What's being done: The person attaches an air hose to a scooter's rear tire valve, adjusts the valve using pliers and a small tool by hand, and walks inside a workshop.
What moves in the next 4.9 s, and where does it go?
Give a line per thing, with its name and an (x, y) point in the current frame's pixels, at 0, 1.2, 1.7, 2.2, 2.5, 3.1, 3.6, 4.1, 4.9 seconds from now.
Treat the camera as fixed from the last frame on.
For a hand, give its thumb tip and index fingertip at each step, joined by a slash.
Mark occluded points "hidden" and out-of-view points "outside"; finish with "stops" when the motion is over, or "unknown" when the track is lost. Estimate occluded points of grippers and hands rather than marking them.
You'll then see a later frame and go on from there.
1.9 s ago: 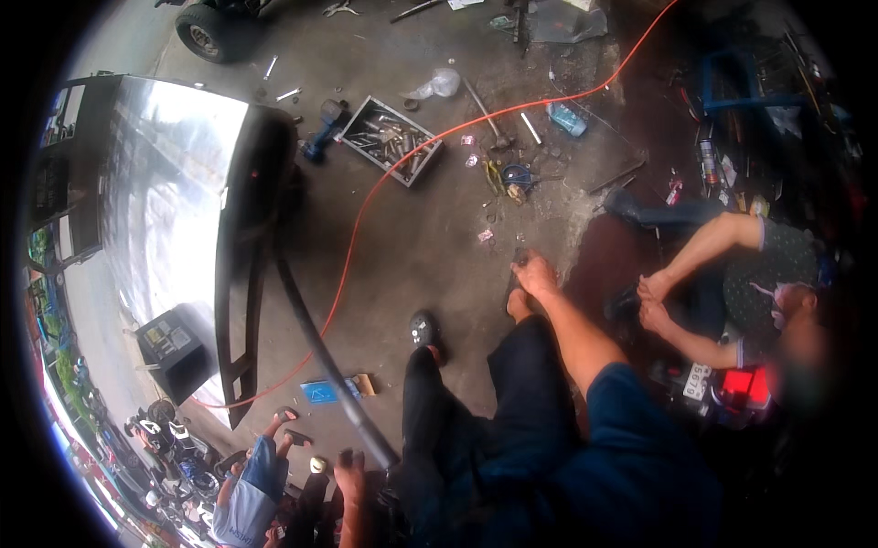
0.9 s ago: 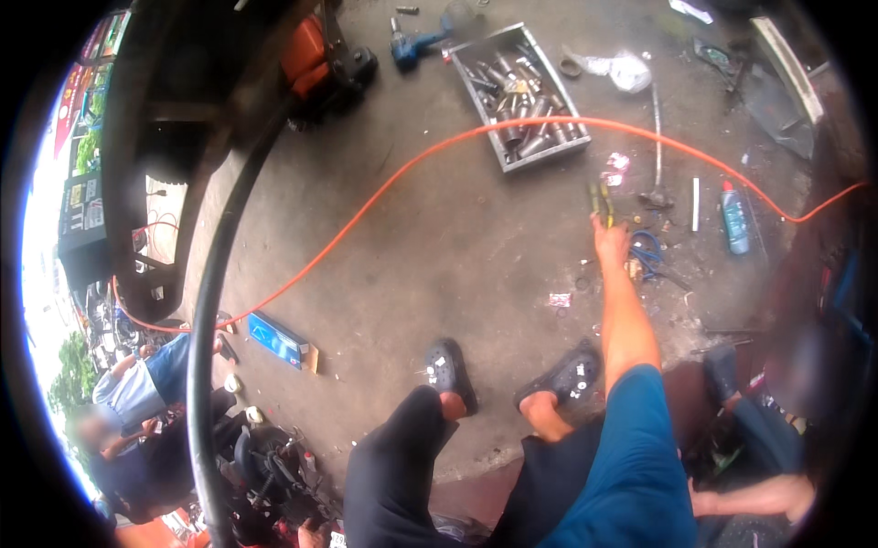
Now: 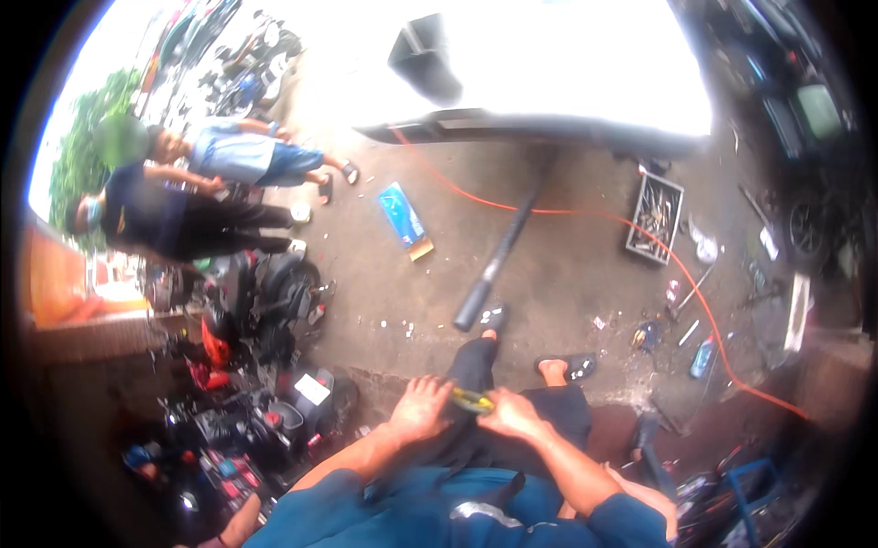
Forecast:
pliers with yellow-green handles: (472, 400) (267, 275) (247, 141) (246, 91) (270, 69) (290, 14) (301, 14) (303, 10) (303, 0)
left hand: (449, 414)/(448, 378) (298, 297)/(298, 297) (269, 159)/(275, 165) (267, 113)/(267, 117) (285, 90)/(285, 96) (301, 28)/(304, 31) (313, 27)/(315, 30) (314, 18)/(316, 20) outside
right hand: (482, 421)/(489, 396) (383, 184)/(405, 174) (373, 146)/(391, 146) (371, 57)/(381, 59) (389, 72)/(398, 78) outside outside outside outside

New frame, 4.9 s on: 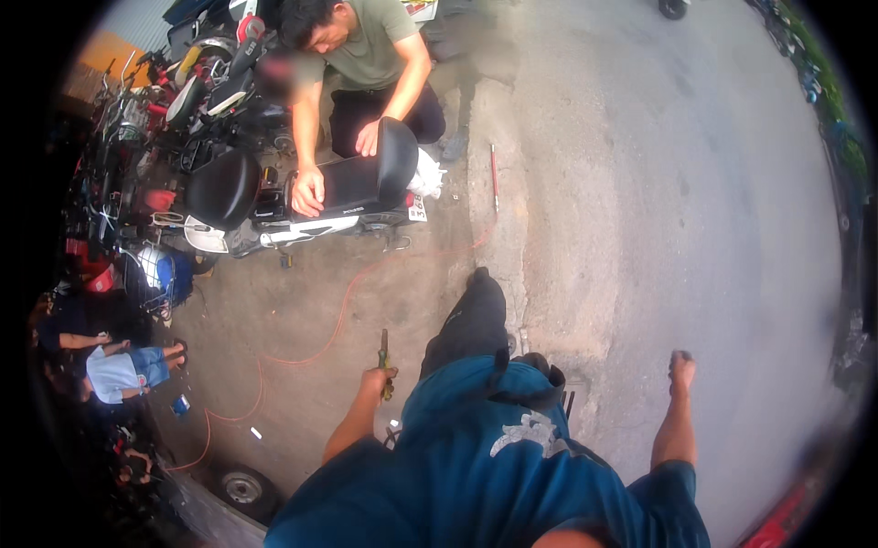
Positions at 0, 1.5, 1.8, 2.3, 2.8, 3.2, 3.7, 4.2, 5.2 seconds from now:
pliers with yellow-green handles: (384, 360) (497, 208) (457, 211) (434, 209) (431, 211) (428, 211) (425, 213) (416, 211) (420, 218)
left hand: (398, 367)/(395, 372) (513, 202)/(514, 203) (474, 203)/(472, 206) (452, 196)/(445, 202) (449, 197)/(439, 202) (442, 198)/(432, 204) (439, 198)/(431, 201) (433, 198)/(424, 203) (441, 203)/(444, 205)
right hand: (675, 353)/(675, 351) (488, 170)/(487, 172) (433, 196)/(432, 198) (408, 216)/(403, 219) (405, 213)/(400, 216) (405, 212)/(400, 214) (415, 205)/(407, 207) (425, 210)/(410, 210) (431, 220)/(430, 222)

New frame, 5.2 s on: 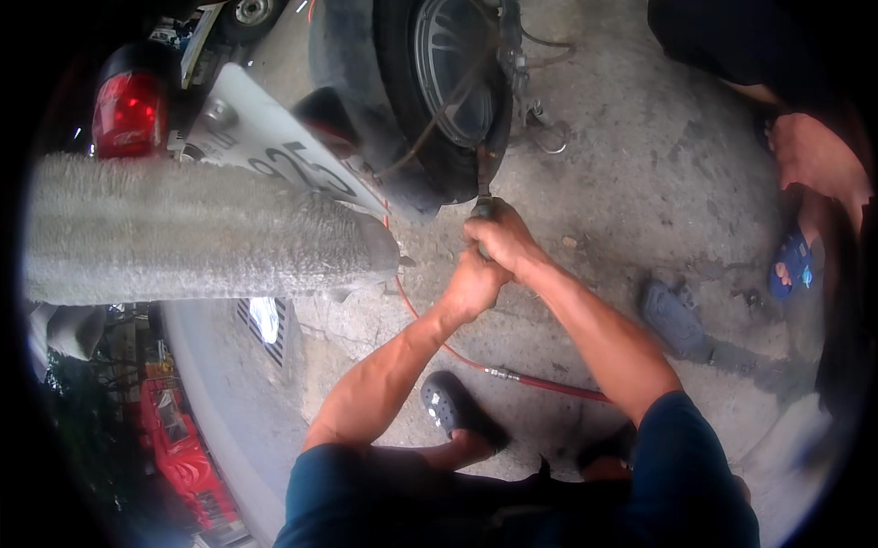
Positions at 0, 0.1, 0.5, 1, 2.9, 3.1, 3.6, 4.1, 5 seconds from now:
pliers with yellow-green handles: (483, 200) (484, 201) (486, 207) (473, 206) (514, 291) (519, 289) (528, 286) (535, 283) (490, 313)
brass tire valve stem: hidden hidden hidden hidden (540, 249) (540, 254) (538, 256) (597, 151) (597, 151)
left hand: (511, 263)/(510, 269) (510, 260)/(507, 267) (510, 261)/(488, 249) (494, 259)/(476, 238) (532, 256)/(535, 249) (534, 260)/(536, 250) (533, 259)/(535, 248) (538, 289)/(542, 278) (475, 169)/(432, 168)
right hand: (473, 227)/(478, 224) (472, 227)/(476, 222) (472, 228)/(475, 216) (461, 231)/(461, 220) (550, 249)/(549, 237) (543, 262)/(545, 250) (541, 264)/(545, 252) (627, 216)/(643, 204) (491, 173)/(466, 172)

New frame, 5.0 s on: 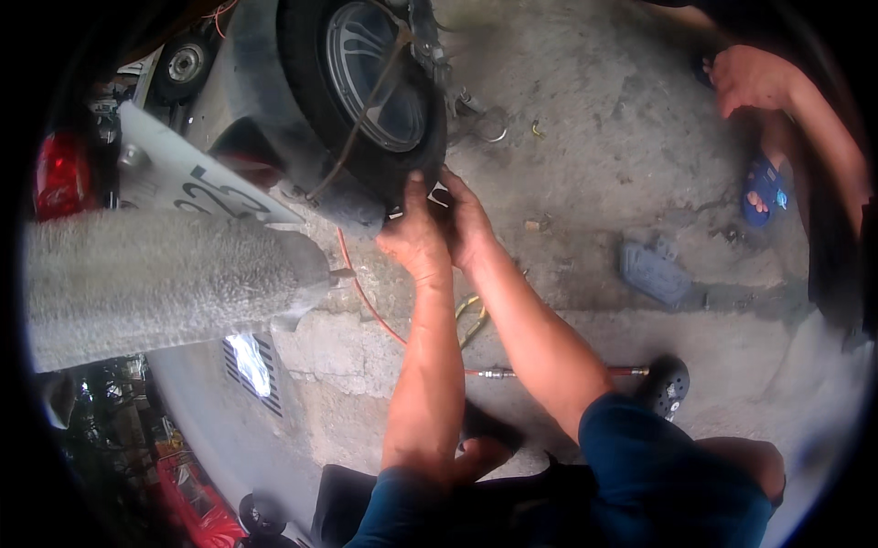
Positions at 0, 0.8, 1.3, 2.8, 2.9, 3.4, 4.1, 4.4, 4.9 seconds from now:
pliers with yellow-green handles: (471, 315) (471, 315) (471, 315) (262, 525) (248, 525) (148, 365) (92, 172) (118, 177) (127, 52)
left hand: (421, 174)/(381, 183) (416, 187)/(384, 187) (437, 220)/(408, 202) outside outside (308, 527)/(318, 524) (183, 371)/(189, 375) (136, 287)/(139, 288) (137, 228)/(140, 229)
right hand: (440, 174)/(416, 180) (431, 171)/(409, 167) (439, 160)/(414, 157) (276, 505)/(276, 499) (212, 463)/(220, 459) (164, 318)/(176, 317) (110, 155)/(114, 157) (149, 145)/(139, 161) (140, 40)/(146, 40)

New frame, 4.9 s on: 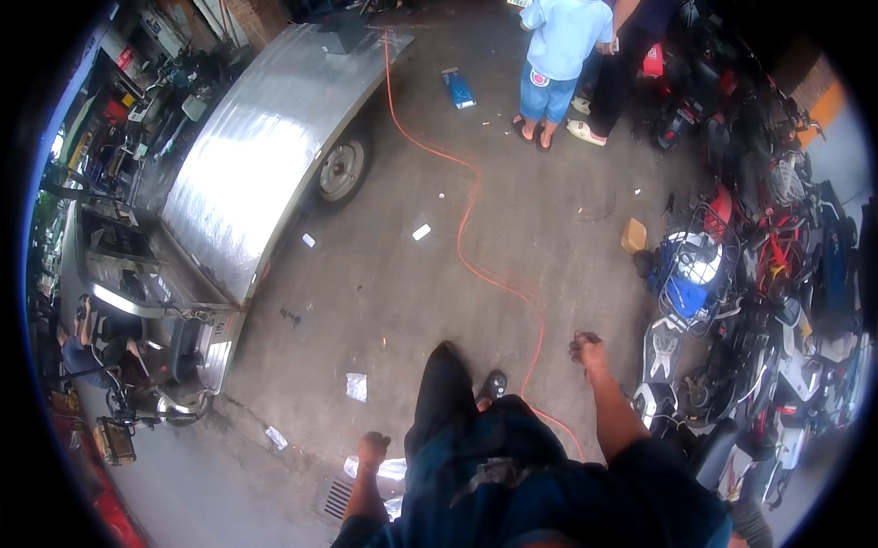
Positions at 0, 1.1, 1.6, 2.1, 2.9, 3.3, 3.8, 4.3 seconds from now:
pliers with yellow-green handles: (576, 349) (574, 143) (490, 70) hidden hidden (487, 17) (493, 14) outside
left hand: (387, 443)/(385, 440) (442, 248)/(436, 251) (427, 161)/(421, 169) (409, 89)/(404, 96) (416, 55)/(417, 56) (415, 51)/(411, 55) (420, 4)/(418, 6) (410, 11)/(406, 16)
right hand: (579, 335)/(576, 338) (576, 147)/(575, 150) (493, 74)/(494, 80) (507, 73)/(507, 74) (500, 31)/(501, 33) (490, 20)/(491, 24) (495, 21)/(497, 18) outside

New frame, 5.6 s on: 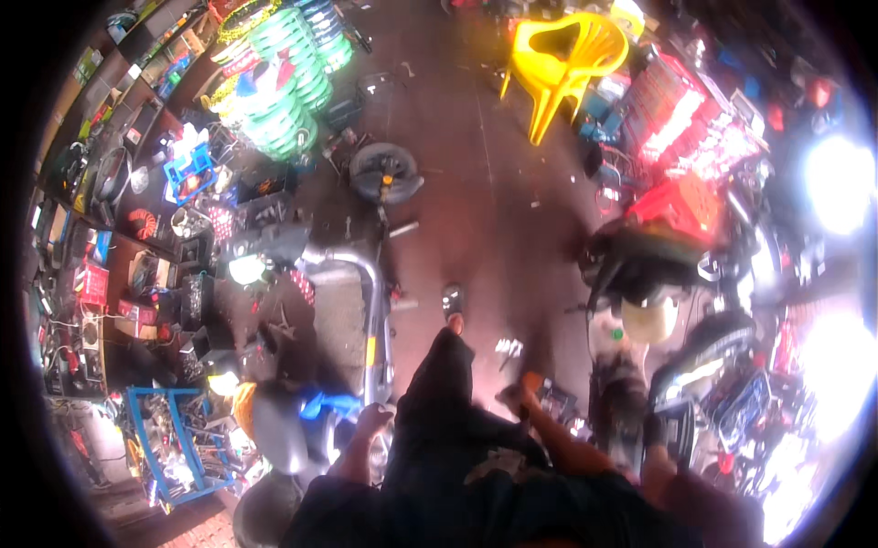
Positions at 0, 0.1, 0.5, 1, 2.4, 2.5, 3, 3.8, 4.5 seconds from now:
left hand: (392, 416)/(383, 411) (389, 373)/(380, 369) (391, 220)/(386, 222) (404, 212)/(397, 211) (383, 2)/(384, 5) outside/(383, 3) outside outside outside
right hand: (497, 398)/(501, 403) (499, 373)/(504, 372) (498, 242)/(503, 246) (499, 140)/(497, 144) outside outside outside outside outside

